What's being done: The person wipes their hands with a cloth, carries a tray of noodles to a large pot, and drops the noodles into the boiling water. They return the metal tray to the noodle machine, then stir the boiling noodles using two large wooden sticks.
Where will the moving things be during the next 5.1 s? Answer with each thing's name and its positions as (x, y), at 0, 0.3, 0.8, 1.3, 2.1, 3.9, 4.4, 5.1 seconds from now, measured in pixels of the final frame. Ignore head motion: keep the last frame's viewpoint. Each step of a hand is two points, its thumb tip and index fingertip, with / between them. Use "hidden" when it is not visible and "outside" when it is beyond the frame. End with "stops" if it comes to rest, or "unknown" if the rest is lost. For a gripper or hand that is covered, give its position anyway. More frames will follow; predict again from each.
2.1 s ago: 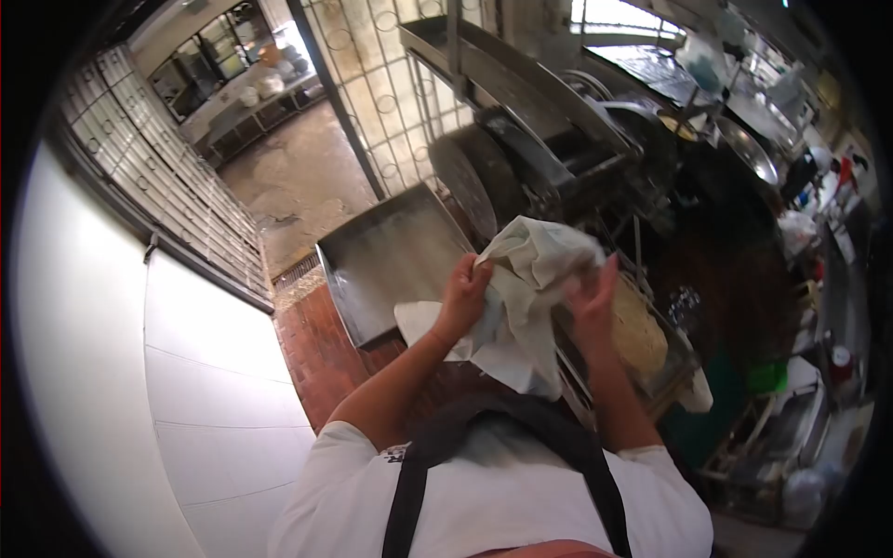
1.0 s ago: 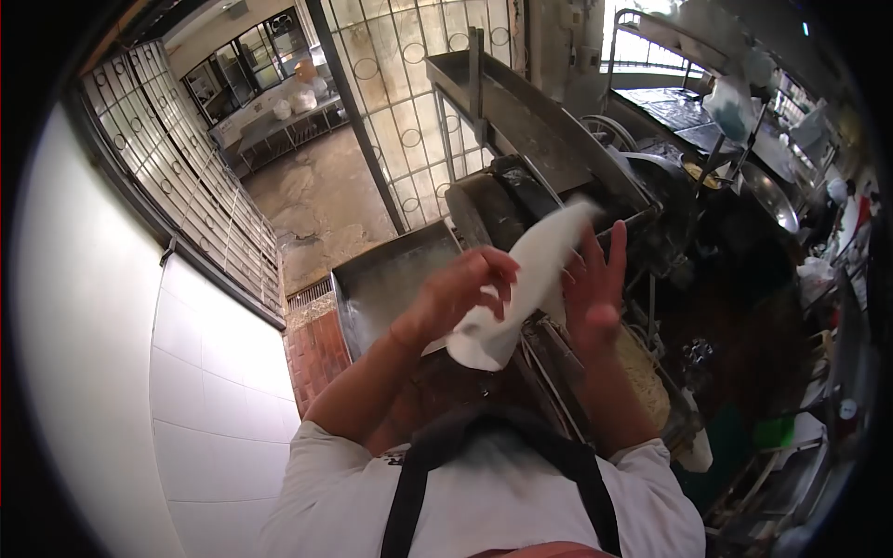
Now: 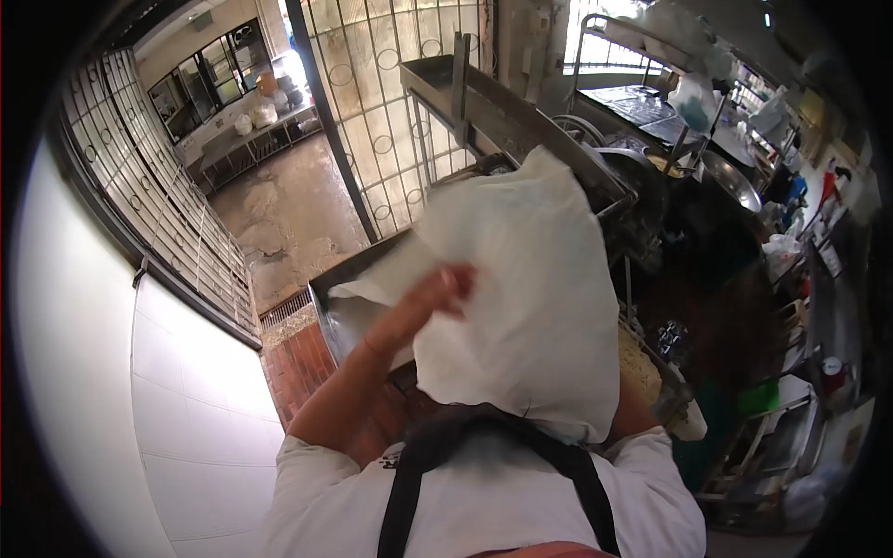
white cloth: (519, 293) (458, 343) (478, 308) (458, 335) (434, 309) (437, 175) (499, 101) (499, 101)
left hand: (456, 273)/(472, 278) (487, 314)/(508, 318) (461, 281)/(469, 270) (463, 317)/(473, 299) (360, 247)/(365, 238) (443, 153)/(445, 153) (580, 205)/(590, 151) (755, 430)/(788, 433)
right hand: (483, 345)/(474, 321) (462, 323)/(447, 294) (457, 336)/(449, 312) (438, 331)/(422, 306) (459, 290)/(443, 276) (537, 259)/(537, 259) (554, 288)/(550, 281) (636, 382)/(633, 370)

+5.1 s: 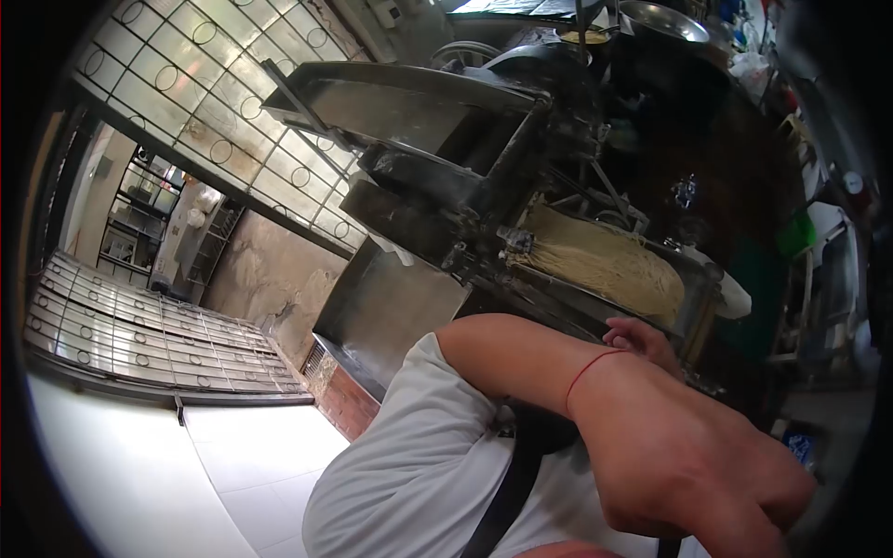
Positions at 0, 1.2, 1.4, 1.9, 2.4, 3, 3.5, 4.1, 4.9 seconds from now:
left hand: (702, 527)/outside (597, 300)/(586, 309) (618, 303)/(611, 293) (575, 214)/(557, 211) (555, 209)/(545, 203) (541, 201)/(528, 203) (538, 212)/(536, 215) (542, 208)/(533, 209) (572, 234)/(568, 234)
right hand: (616, 342)/(610, 325) (678, 378)/(682, 368) (698, 345)/(699, 335) (680, 248)/(680, 243) (676, 235)/(677, 235) stops

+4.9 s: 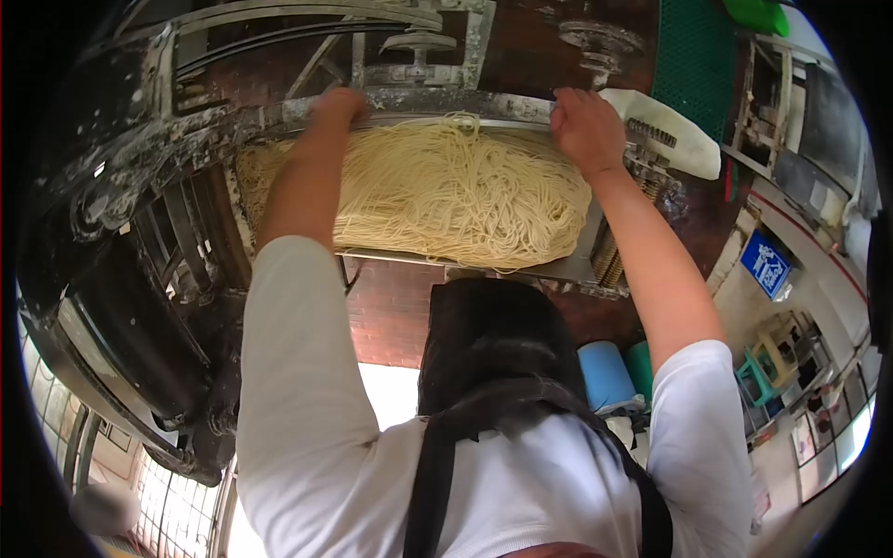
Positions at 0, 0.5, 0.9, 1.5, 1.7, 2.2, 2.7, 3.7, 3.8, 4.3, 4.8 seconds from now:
metal tray of noodles: (426, 191) (426, 191) (426, 191) (426, 191) (426, 191) (426, 191) (426, 191) (408, 192) (401, 192) (384, 192) (394, 186)
left hand: (354, 109)/(349, 109) (359, 90)/(353, 90) (352, 97)/(346, 99) (406, 106)/(405, 108) (378, 89)/(375, 88) (341, 260)/(347, 256) (333, 215)/(338, 205) (362, 218)/(351, 205) (355, 233)/(341, 218) (298, 241)/(300, 233) (297, 242)/(299, 236)
right hand: (560, 106)/(561, 99) (560, 106)/(562, 102) (559, 106)/(563, 103) (559, 106)/(563, 102) (558, 106)/(561, 98) (557, 104)/(557, 94) (559, 103)/(556, 95) (557, 105)/(559, 95) (556, 105)/(557, 94) (427, 122)/(427, 115) (387, 192)/(371, 187)

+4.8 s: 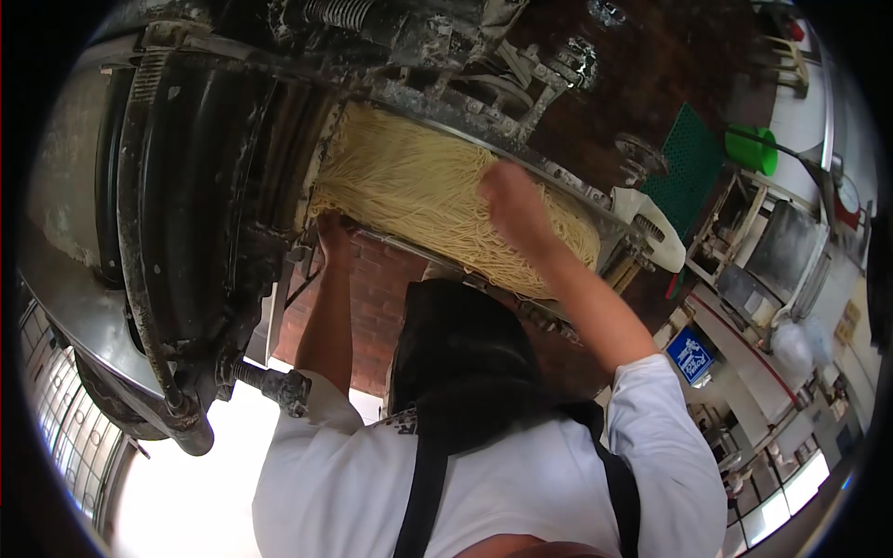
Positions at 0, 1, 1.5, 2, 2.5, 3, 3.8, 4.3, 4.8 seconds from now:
metal tray of noodles: (449, 198) (448, 206) (485, 254) (616, 376) (654, 396) (704, 374) (801, 235) (814, 122) hidden
left hand: (332, 210)/(332, 205) (337, 214)/(342, 207) (421, 275)/(422, 263) (564, 441)/(566, 426) (618, 455)/(621, 445) (683, 424)/(686, 414) (808, 258)/(807, 247) (824, 128)/(820, 121) unknown
right hand: (491, 200)/(480, 191) (508, 173)/(510, 160) (590, 260)/(591, 247) (686, 411)/(686, 399) (708, 445)/(710, 435) (751, 407)/(752, 399) (841, 266)/(839, 260) (854, 156)/(852, 154) unknown

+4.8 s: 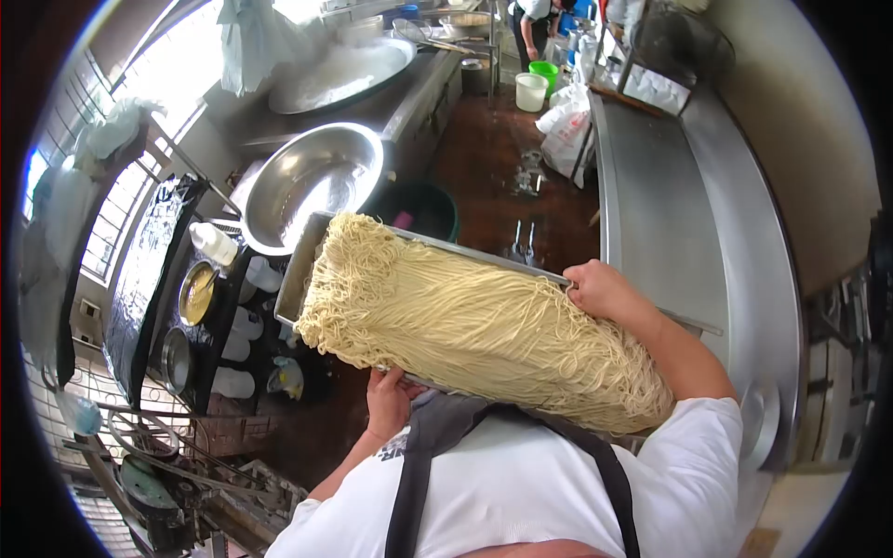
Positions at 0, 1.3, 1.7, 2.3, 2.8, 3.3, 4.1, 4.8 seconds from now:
metal tray of noodles: (472, 328) (503, 103) (472, 77) (455, 73) (420, 77) (361, 96) (355, 91) (355, 91)
left hand: (400, 360)/(400, 349) (482, 120)/(478, 118) (459, 91)/(456, 90) (451, 83)/(445, 87) (417, 85)/(409, 90) (322, 104)/(324, 105) (330, 89)/(320, 94) (521, 28)/(520, 31)
right hand: (572, 291)/(575, 287) (551, 80)/(551, 80) (517, 56)/(519, 56) (482, 48)/(483, 48) (444, 48)/(445, 48) (379, 74)/(378, 76) (385, 50)/(385, 52) (556, 63)/(557, 66)

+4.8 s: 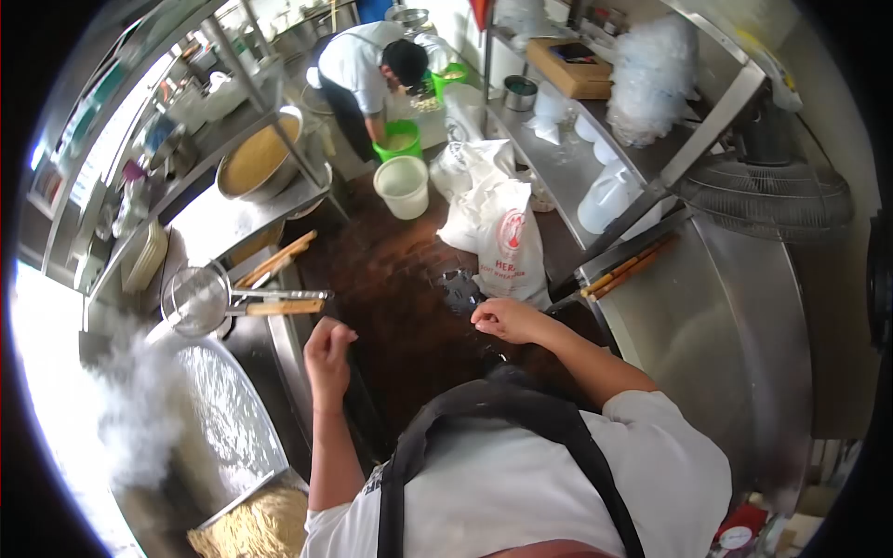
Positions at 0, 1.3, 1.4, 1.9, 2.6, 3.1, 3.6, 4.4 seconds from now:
white paper tissue: hidden hidden hidden hidden (585, 44) (584, 17) (603, 90) (663, 127)
left hand: (342, 327)/(347, 340) (588, 39)/(581, 40) (591, 46)/(584, 46) (591, 55)/(589, 54) (586, 40)/(583, 36) outside (583, 103)/(587, 86) (641, 192)/(654, 199)
right hand: (477, 328)/(478, 323) (577, 251)/(581, 253) (571, 251)/(576, 253) (568, 239)/(573, 242) (559, 248)/(565, 253) (557, 247)/(562, 251) (598, 101)/(617, 108) (611, 143)/(655, 131)

